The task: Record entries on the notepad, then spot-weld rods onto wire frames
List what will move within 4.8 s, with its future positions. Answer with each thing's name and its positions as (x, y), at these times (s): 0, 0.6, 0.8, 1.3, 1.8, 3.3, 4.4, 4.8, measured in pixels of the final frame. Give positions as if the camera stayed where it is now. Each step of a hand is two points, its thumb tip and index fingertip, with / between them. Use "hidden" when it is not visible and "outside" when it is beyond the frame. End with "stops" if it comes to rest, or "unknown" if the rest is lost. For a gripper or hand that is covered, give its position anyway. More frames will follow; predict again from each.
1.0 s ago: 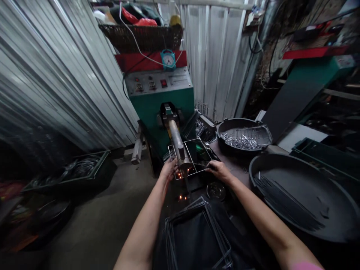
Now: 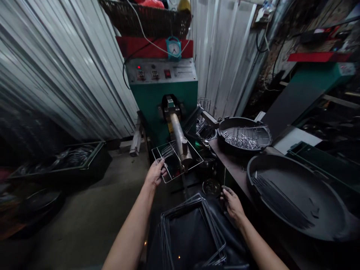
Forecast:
rectangular wire frame: (177, 160) (174, 203) (174, 211) (175, 213) (177, 211) (170, 163) hidden hidden
thin metal rod: (224, 180) (202, 193) (190, 196) (191, 193) (193, 191) hidden hidden hidden
left hand: (166, 159)/(165, 160) (155, 199)/(156, 198) (155, 206)/(157, 205) (157, 209)/(159, 207) (159, 207)/(161, 205) (155, 161)/(155, 161) (160, 185)/(159, 183) (174, 212)/(172, 207)
right hand: (224, 188)/(221, 187) (209, 211)/(203, 196) (205, 243)/(191, 212) (204, 238)/(192, 221) (206, 234)/(196, 221) (181, 158)/(183, 158) (203, 193)/(200, 191) (273, 196)/(272, 190)

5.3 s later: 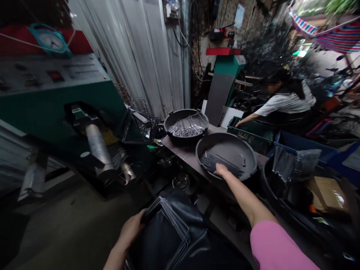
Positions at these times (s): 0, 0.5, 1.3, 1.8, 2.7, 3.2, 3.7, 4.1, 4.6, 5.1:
rectangular wire frame: hidden hidden hidden hidden (153, 203) (154, 201) (158, 193) (156, 190) (155, 191) (138, 178)
bunch of thin metal rods: hidden hidden (219, 159) (192, 176) (141, 260) (140, 256) (140, 246) (138, 238) (137, 240) (154, 186)
stack of wire frames: (159, 236) (159, 240) (160, 248) (155, 252) (153, 246) stops
right hand: (215, 173)/(216, 167) (216, 167)/(216, 166) (214, 156)/(215, 156) (187, 184)/(187, 183) (158, 255)/(136, 242) (155, 246)/(140, 237) (153, 238)/(141, 228) (149, 235)/(138, 224) (150, 235)/(136, 226) (158, 188)/(158, 188)

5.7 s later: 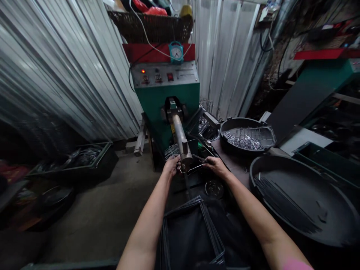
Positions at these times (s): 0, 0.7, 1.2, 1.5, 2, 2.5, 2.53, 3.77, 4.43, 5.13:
rectangular wire frame: (194, 156) (189, 161) (185, 191) (183, 194) (194, 198) (195, 197) (195, 197) (185, 163) (178, 161) (177, 208)
bunch of thin metal rods: (200, 165) (229, 193) (231, 191) (222, 185) (196, 238) (196, 235) (196, 234) (201, 169) (230, 181) (230, 194)
left hand: (183, 155)/(179, 157) (176, 159)/(174, 161) (171, 186)/(170, 185) (169, 188)/(168, 187) (178, 196)/(178, 195) (178, 197)/(178, 197) (178, 197)/(179, 197) (174, 158)/(171, 159) (169, 160)/(166, 163) (162, 202)/(161, 200)
right hand: (203, 164)/(203, 164) (228, 188)/(227, 186) (224, 193)/(223, 191) (220, 197)/(218, 192) (205, 239)/(191, 218) (202, 239)/(193, 221) (202, 238)/(193, 220) (201, 173)/(202, 173) (223, 180)/(224, 179) (227, 188)/(226, 186)

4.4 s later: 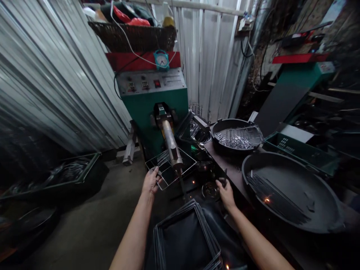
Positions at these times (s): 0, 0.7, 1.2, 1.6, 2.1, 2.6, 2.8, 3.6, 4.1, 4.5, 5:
rectangular wire frame: (170, 167) (170, 216) (168, 213) (170, 218) (172, 221) (172, 220) (172, 219) (164, 179) (161, 171) (162, 170) (173, 180)
bunch of thin metal rods: (223, 182) (224, 195) (211, 191) (192, 248) (190, 246) (189, 240) (189, 238) (190, 167) (191, 168) stops
left hand: (160, 167)/(158, 170) (154, 212)/(154, 210) (150, 209)/(150, 208) (150, 211)/(152, 210) (152, 214)/(154, 213) (152, 213)/(154, 212) (153, 214)/(155, 212) (150, 176)/(149, 176) (147, 168)/(146, 169) (148, 167)/(147, 168) (161, 179)/(161, 180)
right hand: (217, 182)/(217, 180) (221, 190)/(219, 188) (210, 206)/(206, 197) (204, 245)/(186, 223) (205, 244)/(191, 229) (203, 240)/(192, 228) (201, 239)/(190, 227) (180, 169)/(182, 170) (174, 167)/(176, 166) (174, 163)/(177, 164) (189, 169)/(188, 169)

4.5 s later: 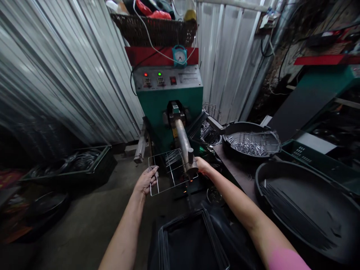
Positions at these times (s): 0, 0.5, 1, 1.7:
rectangular wire frame: (172, 171) (182, 182) hidden hidden
bunch of thin metal rods: (202, 172) (203, 173) (224, 198) hidden
stack of wire frames: (191, 245) (191, 245) (191, 245) (192, 234)
left hand: (159, 166)/(157, 167) (170, 180)/(170, 180) (167, 212)/(167, 209) (172, 230)/(173, 221)
right hand: (185, 165)/(187, 166) (199, 172)/(198, 172) (222, 202)/(220, 199) (201, 171)/(198, 169)

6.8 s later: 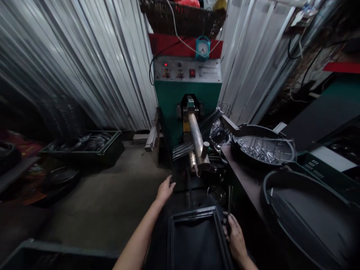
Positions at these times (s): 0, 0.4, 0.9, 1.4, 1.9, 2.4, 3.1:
rectangular wire frame: hidden hidden hidden (198, 259) (216, 218) (220, 217) (225, 208)
bunch of thin metal rods: hidden (227, 205) (246, 211) (239, 209) outside outside (191, 249)
stack of wire frames: (197, 240) (198, 254) (201, 265) (201, 269) stops
left hand: (173, 183)/(172, 176) (174, 227)/(172, 215) (174, 227)/(175, 219) (171, 214)/(172, 218) (187, 187)/(187, 191) (200, 206)/(194, 200) (205, 195)/(199, 191)

